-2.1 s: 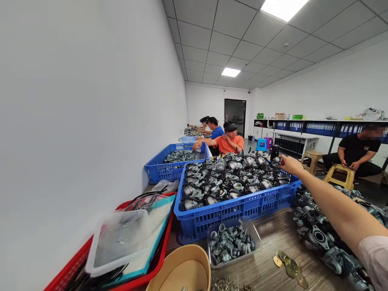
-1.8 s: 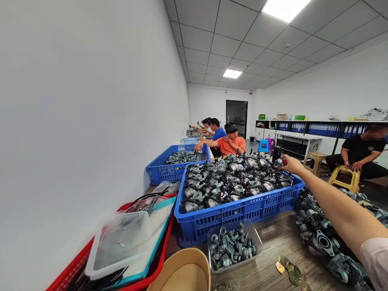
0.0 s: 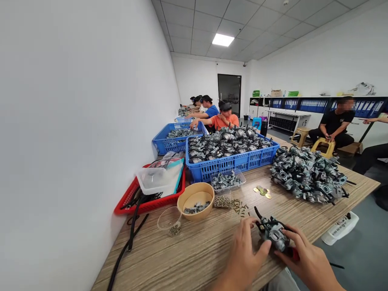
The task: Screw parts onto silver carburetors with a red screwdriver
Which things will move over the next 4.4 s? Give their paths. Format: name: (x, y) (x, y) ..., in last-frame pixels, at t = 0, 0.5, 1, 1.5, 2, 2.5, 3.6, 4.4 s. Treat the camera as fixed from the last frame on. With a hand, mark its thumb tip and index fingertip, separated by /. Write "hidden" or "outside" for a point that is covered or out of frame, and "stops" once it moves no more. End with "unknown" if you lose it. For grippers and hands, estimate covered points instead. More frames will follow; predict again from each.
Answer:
silver carburetor: (273, 234) (267, 227) (266, 228) (265, 233) (266, 235) stops
red-handled screwdriver: (295, 255) (292, 287) (323, 186) (276, 167) (234, 177) (264, 181) (290, 241) (306, 190)
small silver metal cap: hidden hidden hidden hidden hidden (253, 184) (267, 244) (267, 244)
left hand: (266, 242)/(259, 222) (263, 234)/(261, 221) (257, 224)/(261, 219) (260, 239)/(260, 225) (260, 239)/(260, 226) (263, 248)/(260, 236) (272, 259)/(263, 237) (271, 253)/(263, 238)
right hand: (282, 246)/(282, 231) (290, 271)/(274, 240) (326, 166)/(308, 177) (267, 159)/(267, 169) (230, 181)/(233, 180) (256, 182)/(258, 184) (276, 238)/(272, 239) (297, 190)/(301, 182)

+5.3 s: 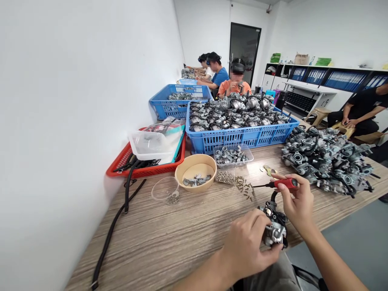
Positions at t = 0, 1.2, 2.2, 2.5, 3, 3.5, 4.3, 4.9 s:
red-handled screwdriver: (283, 184) (363, 232) (342, 249) (331, 257) (334, 254) (343, 262) (328, 234) (327, 225)
left hand: (281, 243)/(272, 229) (278, 241)/(271, 229) (277, 241)/(272, 229) (279, 241)/(273, 228) (278, 238)/(269, 227) (279, 240)/(272, 226) (280, 242)/(272, 225) (360, 241)/(313, 207)
right hand: (278, 183)/(284, 178) (378, 236)/(377, 222) unknown

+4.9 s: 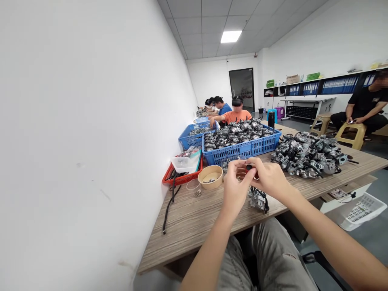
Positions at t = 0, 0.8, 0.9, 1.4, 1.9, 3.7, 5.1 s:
red-handled screwdriver: (250, 170) (252, 177) (250, 177) (252, 178) (250, 173) stops
left hand: (253, 168)/(245, 164) (243, 161)/(247, 166) (242, 159)/(245, 167) (235, 157)/(242, 167) (240, 163)/(240, 165) (238, 163)/(243, 166) (242, 163)/(242, 167)
right hand: (243, 175)/(245, 162) (289, 210)/(290, 209) (283, 216)/(283, 214) (278, 218)/(280, 219) (281, 214)/(280, 219) unknown

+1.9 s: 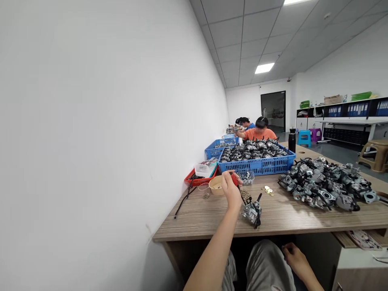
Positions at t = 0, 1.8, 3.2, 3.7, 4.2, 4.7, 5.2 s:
red-handled screwdriver: (236, 181) (234, 180) (235, 181) (233, 181) (221, 177) (232, 180) (231, 180)
left hand: (226, 170)/(231, 174) (225, 170)/(234, 175) (228, 171)/(234, 176) (223, 172)/(233, 176) (212, 163)/(220, 166) (227, 169)/(230, 168) (227, 170)/(229, 169)

